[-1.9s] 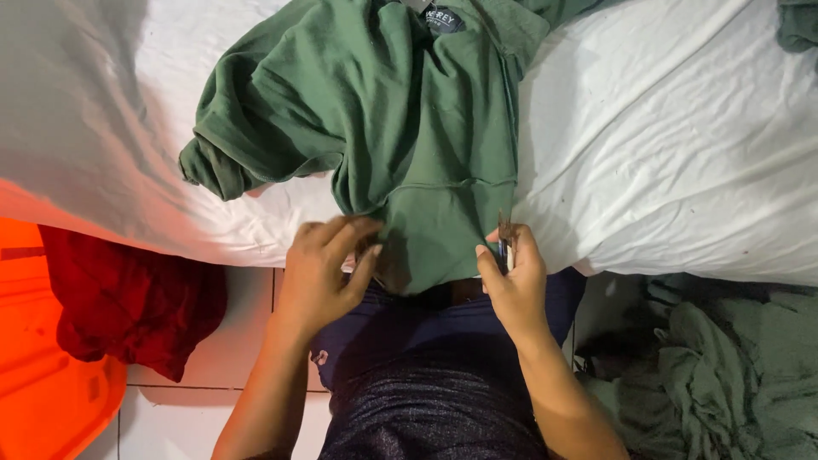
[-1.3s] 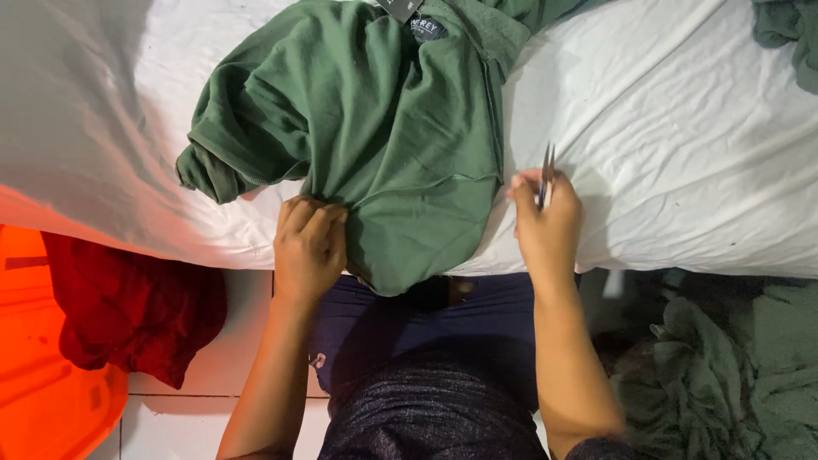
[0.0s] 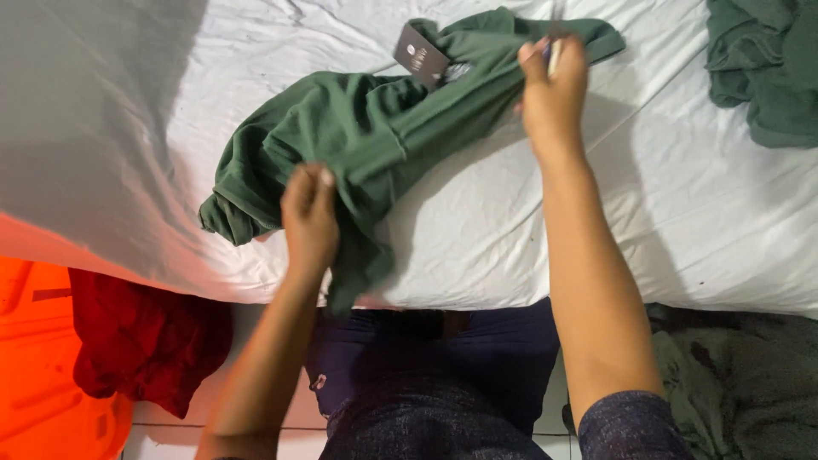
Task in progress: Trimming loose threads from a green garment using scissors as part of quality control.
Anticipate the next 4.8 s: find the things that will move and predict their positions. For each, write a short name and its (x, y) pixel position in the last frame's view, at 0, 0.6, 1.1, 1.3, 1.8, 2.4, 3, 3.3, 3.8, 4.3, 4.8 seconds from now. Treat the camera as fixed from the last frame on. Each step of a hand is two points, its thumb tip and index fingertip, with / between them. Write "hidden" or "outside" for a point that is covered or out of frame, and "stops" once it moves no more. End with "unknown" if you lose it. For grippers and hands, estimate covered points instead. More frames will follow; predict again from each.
green garment with black tag: (371, 141) (394, 150) (383, 148) (386, 147) (382, 142) (382, 147) (385, 145) stops
small thread snips: (553, 45) (556, 220) (572, 220) (568, 188) (471, 217) (488, 259) (485, 253) (461, 302) (432, 326) (438, 203) (450, 210)
left hand: (326, 174)/(332, 186) (364, 260)/(352, 231) (293, 211)/(304, 213) (309, 192)/(314, 195) (383, 201)/(387, 181) (379, 201)/(382, 184) (378, 201)/(382, 183) (378, 200)/(381, 183) (383, 185)/(376, 180) (380, 181)/(384, 184) (380, 189)/(385, 186)
right hand: (525, 49)/(540, 48) (525, 220)/(533, 224) (520, 218)/(540, 192) (522, 175)/(536, 164) (462, 199)/(460, 205) (463, 253)/(465, 272) (461, 244)/(468, 245) (440, 303)/(442, 294) (430, 332)/(418, 327) (419, 195)/(419, 190) (432, 204)/(428, 220)

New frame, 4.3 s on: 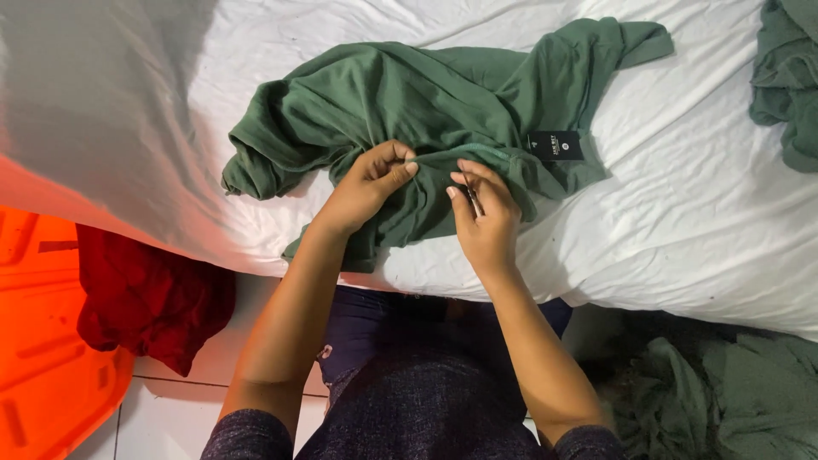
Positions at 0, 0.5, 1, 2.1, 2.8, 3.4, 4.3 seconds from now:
small thread snips: (472, 195) (486, 205) (440, 212) (527, 233) (511, 237) (520, 292) (540, 258)
left hand: (414, 166)/(417, 169) (410, 173)/(416, 171) (417, 183)/(424, 178) (472, 233)/(473, 194) (493, 225)/(488, 222) (486, 239)/(491, 221) (450, 196)/(451, 191)
right hand: (453, 185)/(453, 180) (469, 197)/(461, 212) (428, 197)/(432, 196) (513, 222)/(513, 221) (505, 220)/(507, 224) (489, 283)/(488, 296) (533, 249)/(536, 238)

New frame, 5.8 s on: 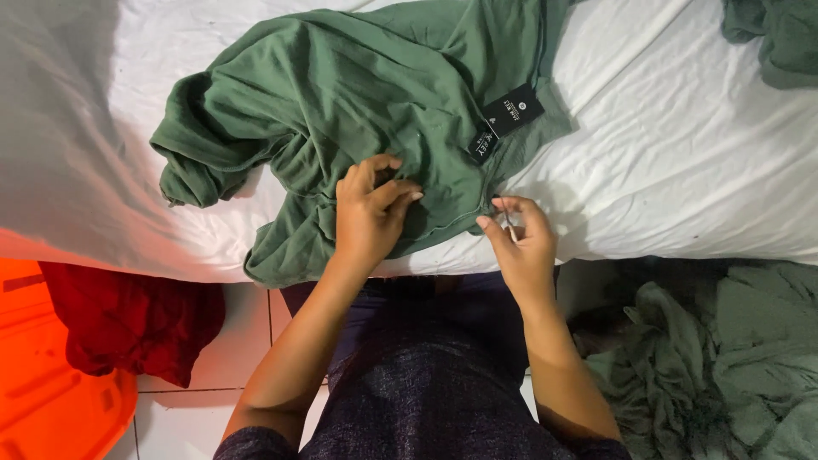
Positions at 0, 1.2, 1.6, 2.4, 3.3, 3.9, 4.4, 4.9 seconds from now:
small thread snips: (509, 224) (506, 218) (501, 229) (507, 203) (514, 218) (477, 233) (484, 222) (477, 216)
left hand: (414, 187)/(414, 189) (465, 215)/(462, 205) (458, 214)/(453, 218) (454, 216)/(455, 215) (453, 208)/(461, 200) (440, 205)/(437, 198) (430, 199)/(434, 194) (440, 208)/(443, 204)
right hand: (482, 216)/(497, 204) (485, 214)/(479, 200) (481, 208)/(481, 216) (486, 213)/(483, 220) (501, 206)/(489, 217) (451, 231)/(457, 227) (455, 216)/(466, 211) (451, 214)/(459, 205)

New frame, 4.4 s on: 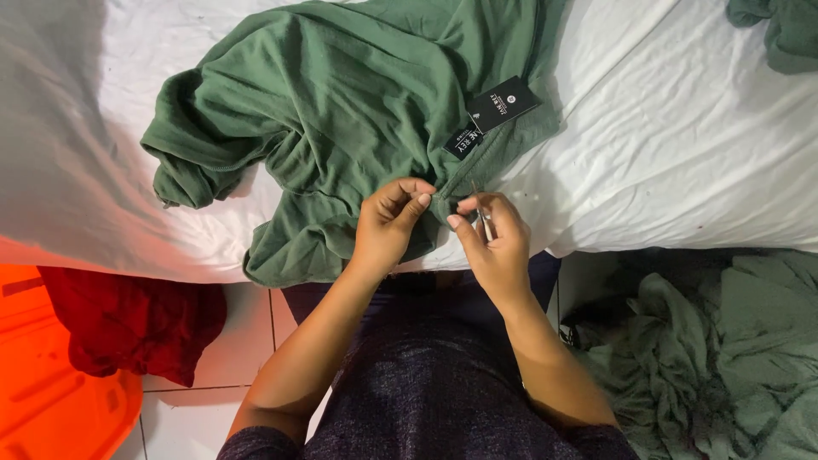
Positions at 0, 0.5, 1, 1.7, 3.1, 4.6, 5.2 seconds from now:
green garment with black tag: (358, 111) (358, 110) (360, 111) (364, 111) (365, 113) (374, 114) (380, 112)
small thread snips: (483, 217) (477, 211) (478, 217) (480, 220) (488, 224) (463, 257) (476, 249)
left hand: (428, 195)/(432, 189) (439, 203)/(442, 199) (440, 203)/(442, 198) (434, 204)/(440, 203) (435, 201)/(443, 205) (446, 208)/(447, 206) (454, 209)/(455, 202)
right hand: (454, 211)/(465, 206) (450, 209)/(458, 200) (452, 207)/(460, 203) (454, 210)/(461, 208) (461, 212)/(467, 213) (471, 250)/(440, 257) (488, 245)/(455, 251)

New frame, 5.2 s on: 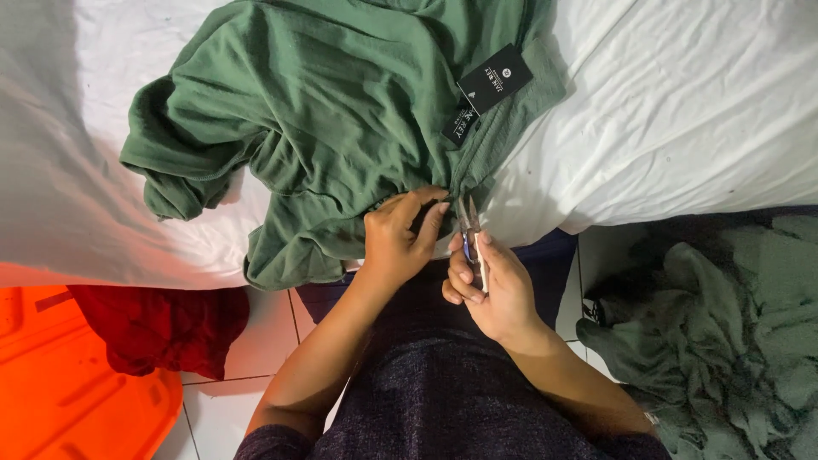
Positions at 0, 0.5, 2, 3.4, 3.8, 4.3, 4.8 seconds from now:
green garment with black tag: (353, 105) (353, 104) (344, 115) (329, 117) (331, 115) (321, 121) (318, 115)
small thread snips: (473, 240) (466, 248) (533, 131) (527, 154) (498, 170) (497, 175) (467, 171)
left hand: (444, 201)/(445, 193) (439, 200)/(441, 198) (413, 211)/(413, 205) (401, 188)/(411, 172) (393, 173)/(404, 150) (427, 225)/(403, 147) (297, 166)/(337, 160)
right hand: (485, 235)/(451, 245) (476, 240)/(445, 250) (494, 127)/(517, 113) (498, 130)/(499, 143) (456, 181)/(471, 172) (436, 190)/(470, 178) (431, 164)/(443, 159)

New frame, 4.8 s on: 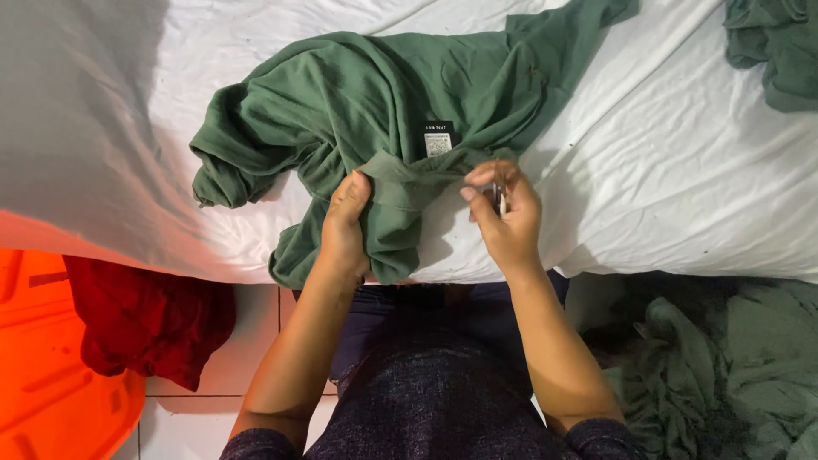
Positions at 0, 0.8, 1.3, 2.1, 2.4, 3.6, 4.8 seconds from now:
small thread snips: (498, 195) (521, 168) (510, 208) (495, 261) (526, 239) (502, 261) (503, 241)
left hand: (361, 168)/(391, 170) (359, 148)/(382, 133) (382, 200)/(388, 153) (407, 242)/(418, 210) (414, 244)/(431, 242) (336, 197)/(353, 168) (349, 200)/(326, 152)
right hand: (468, 186)/(479, 183) (498, 175)/(501, 173) (496, 220)/(499, 221) (461, 261)/(476, 258) (484, 235)/(506, 238) (490, 240)/(484, 229) (485, 237)/(502, 217)

